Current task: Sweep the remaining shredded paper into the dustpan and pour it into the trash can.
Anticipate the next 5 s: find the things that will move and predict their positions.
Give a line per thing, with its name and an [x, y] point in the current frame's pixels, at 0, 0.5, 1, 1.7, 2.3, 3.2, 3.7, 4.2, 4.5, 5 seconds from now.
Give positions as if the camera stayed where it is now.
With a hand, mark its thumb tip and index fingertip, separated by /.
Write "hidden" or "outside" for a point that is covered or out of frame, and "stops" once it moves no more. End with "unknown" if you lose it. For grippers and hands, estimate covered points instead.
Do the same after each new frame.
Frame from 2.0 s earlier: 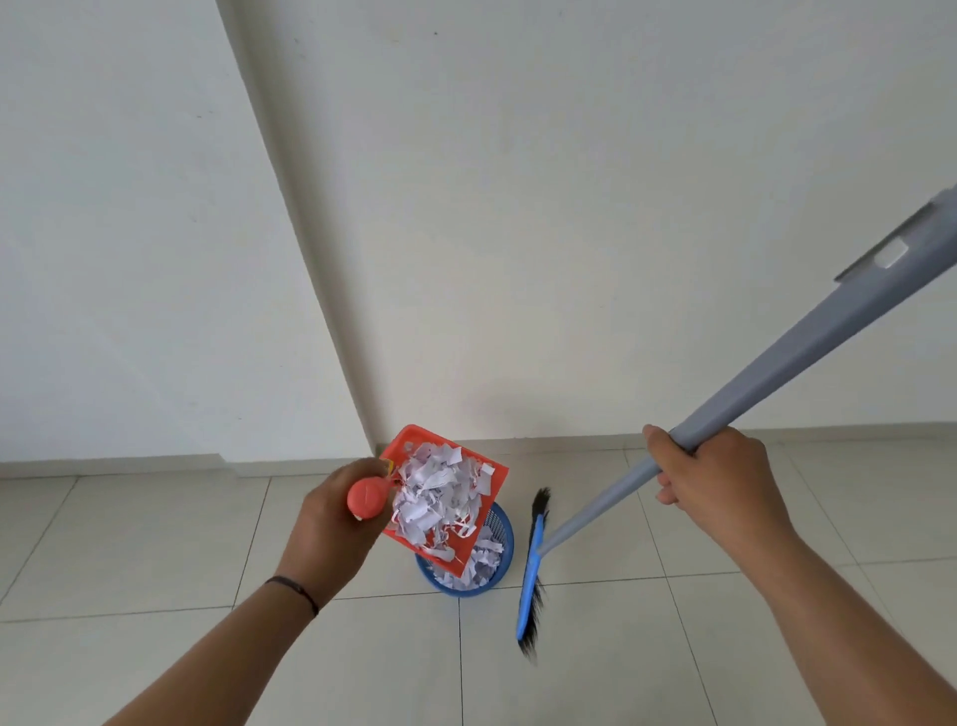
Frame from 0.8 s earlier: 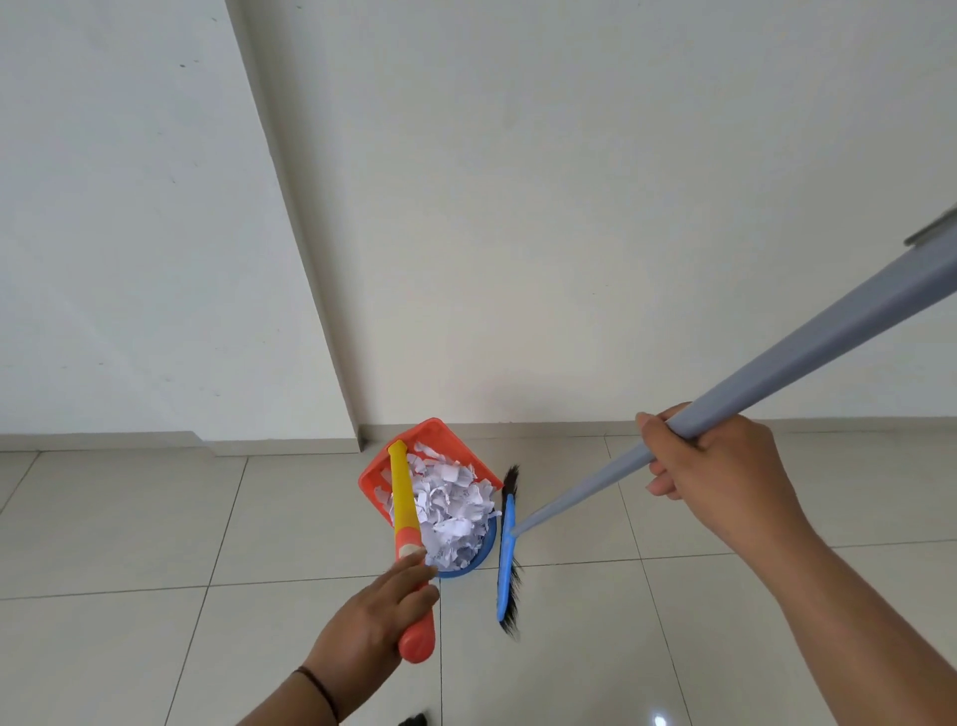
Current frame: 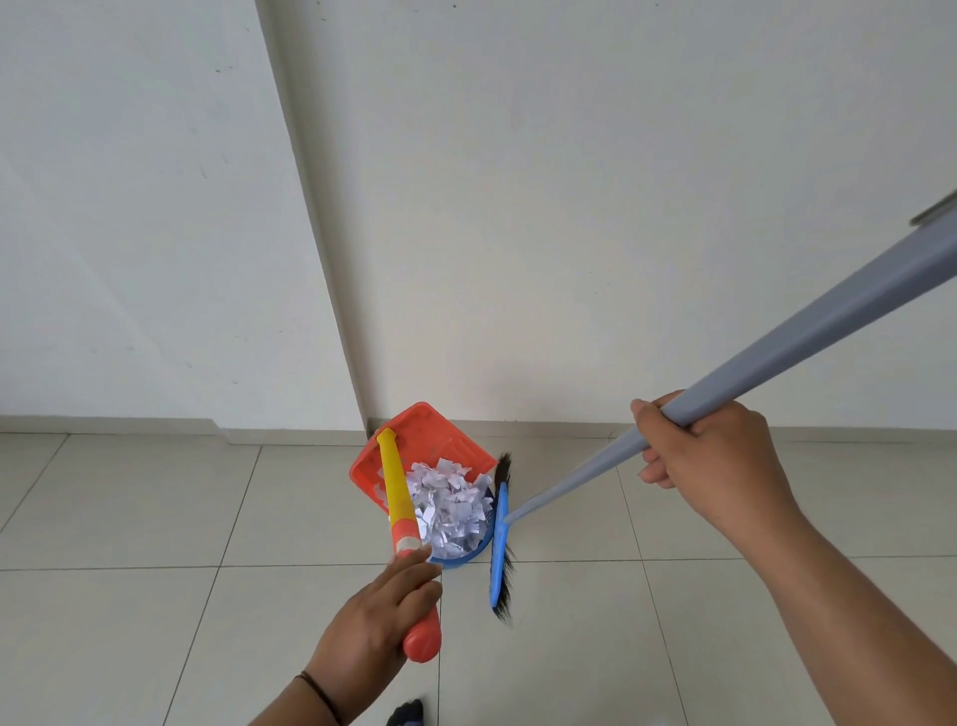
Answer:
orange dustpan with yellow handle: [416, 464] [433, 467] [437, 464] [475, 460] [462, 456] [249, 670] [360, 704] outside outside outside
blue broom with gray handle: [673, 415] [689, 424] [699, 430] [731, 448] [800, 444] [605, 478] [644, 565] [678, 642] [709, 642] [459, 691]
shredded white paper: [449, 506] [452, 507] [450, 519] [433, 608] [433, 608] [433, 608] [433, 608] [433, 608] [433, 608] [402, 633]
left hand: [439, 606]/[446, 597] [449, 636]/[455, 618] [454, 652]/[458, 628] [477, 653]/[487, 634] [438, 573]/[433, 538] [219, 641]/[216, 630] [322, 686]/[309, 678] [372, 725]/[365, 717] outside outside
right hand: [637, 401]/[637, 435] [647, 413]/[648, 448] [660, 418]/[663, 454] [682, 439]/[689, 475] [748, 434]/[757, 474] [582, 498]/[583, 506] unknown

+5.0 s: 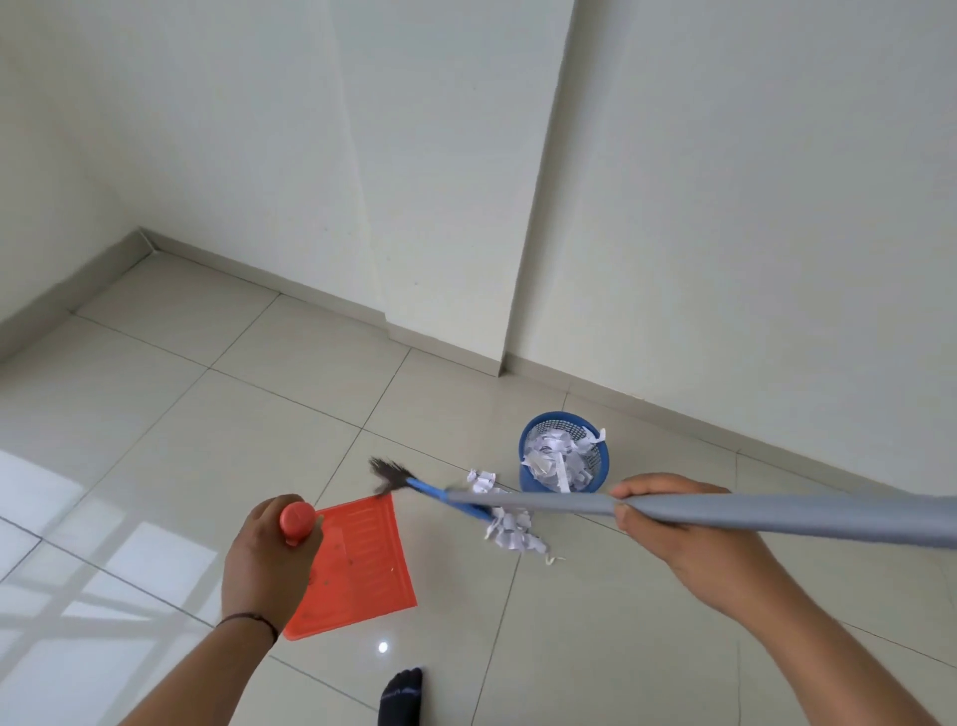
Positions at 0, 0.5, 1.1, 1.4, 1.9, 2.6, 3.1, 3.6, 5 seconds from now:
orange dustpan with yellow handle: [350, 566] [276, 563] [344, 587] [361, 640] [365, 607] [398, 563] [394, 567] [364, 565] [358, 585]
blue broom with gray handle: [650, 507] [499, 533] [564, 698] outside [712, 686] [598, 576] [532, 554] [497, 582] [554, 593]
shredded white paper: [508, 524] [485, 502] [525, 577] [526, 635] [526, 635] [475, 595] [387, 580] [386, 584] [375, 585]
left hand: [314, 522]/[311, 529] [228, 526]/[219, 523] [306, 544]/[298, 544] [321, 598]/[317, 599] [351, 574]/[350, 557] [390, 545]/[394, 541] [375, 545]/[381, 538] [344, 551]/[351, 541] [329, 550]/[331, 539]
right hand: [615, 516]/[607, 502] [486, 530]/[482, 525] [542, 696]/[524, 688] outside [678, 678]/[683, 693] [568, 556]/[568, 568] [504, 535]/[500, 551] [471, 567]/[471, 571] [555, 564]/[542, 586]

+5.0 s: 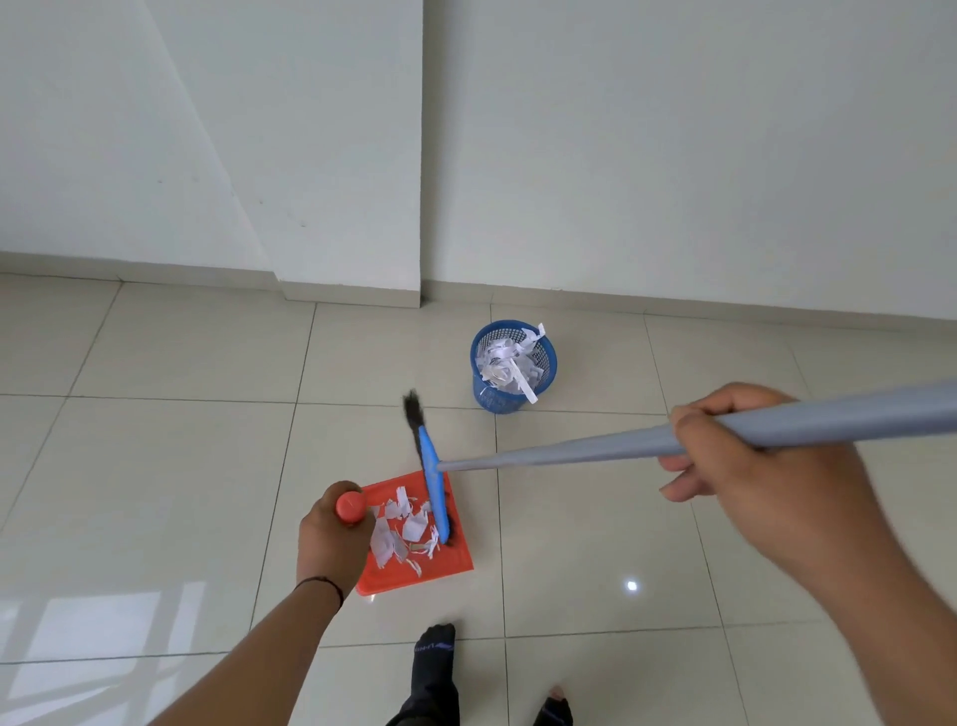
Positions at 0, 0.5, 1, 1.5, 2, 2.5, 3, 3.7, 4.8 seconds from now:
orange dustpan with yellow handle: [411, 531] [432, 424] [605, 238] [652, 175] [660, 180] [644, 207] [624, 233] [629, 216] [628, 210]
blue broom with gray handle: [688, 437] [840, 315] [851, 249] [774, 247] [748, 251] [737, 262] [741, 269] [739, 263] [733, 256]
shredded white paper: [404, 531] [401, 441] [453, 334] [495, 293] [516, 301] [516, 318] [514, 326] [513, 363] [513, 363]
left hand: [364, 512]/[367, 501] [369, 349]/[356, 341] [530, 153]/[531, 136] [608, 154]/[617, 138] [671, 210]/[643, 219] [666, 286]/[644, 301] [628, 380]/[654, 349] [629, 383]/[657, 347] [623, 336]/[634, 333]
right hand: [676, 413]/[674, 436] [801, 307]/[801, 340] [818, 245]/[819, 282] [744, 243]/[746, 276] [712, 263]/[721, 279] [700, 275]/[718, 290] [706, 282]/[720, 296] [702, 280]/[721, 291] [699, 273]/[717, 282]

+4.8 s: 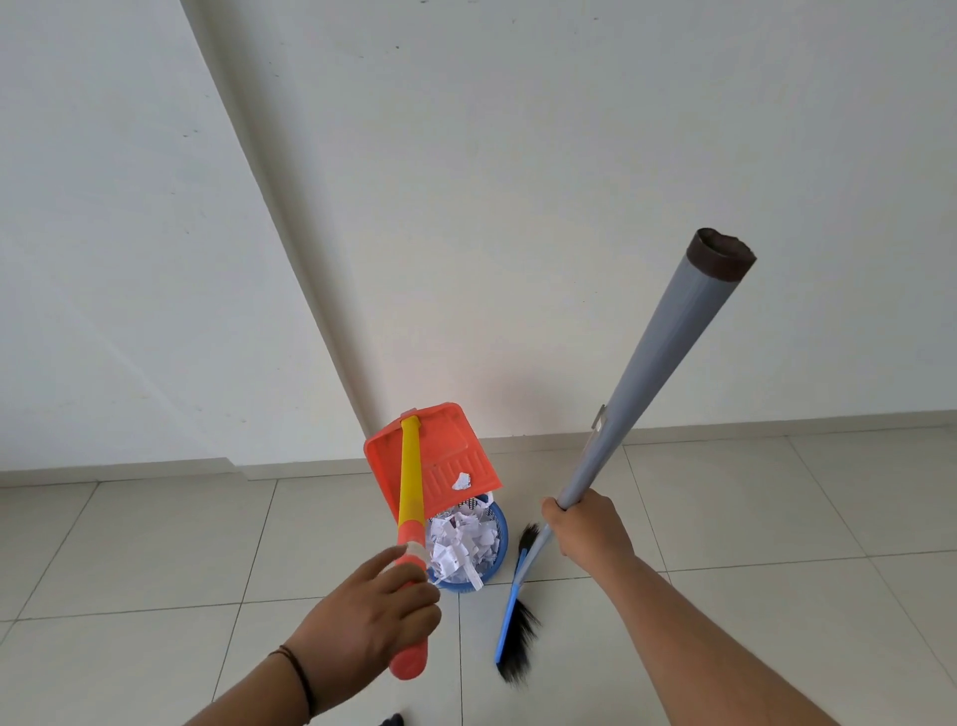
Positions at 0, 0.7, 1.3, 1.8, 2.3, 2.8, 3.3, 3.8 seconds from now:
orange dustpan with yellow handle: [429, 464] [414, 453] [262, 604] [53, 623] [77, 571] [204, 478] [222, 467] [167, 445]
blue broom with gray handle: [580, 482] [566, 484] [539, 432] [360, 436] [232, 392] [230, 304] [234, 327] [227, 324]
left hand: [419, 633]/[424, 635] [407, 571]/[413, 580] [220, 484]/[189, 447] [73, 512]/[58, 472] [107, 478]/[112, 453] [188, 437]/[201, 426] [210, 425]/[232, 415] [165, 391]/[186, 379]
right hand: [550, 502]/[563, 519] [537, 505]/[550, 521] [521, 472]/[527, 487] [320, 483]/[334, 493] [210, 411]/[220, 401] [202, 313]/[232, 324] [206, 348]/[218, 347] [204, 345]/[217, 347]

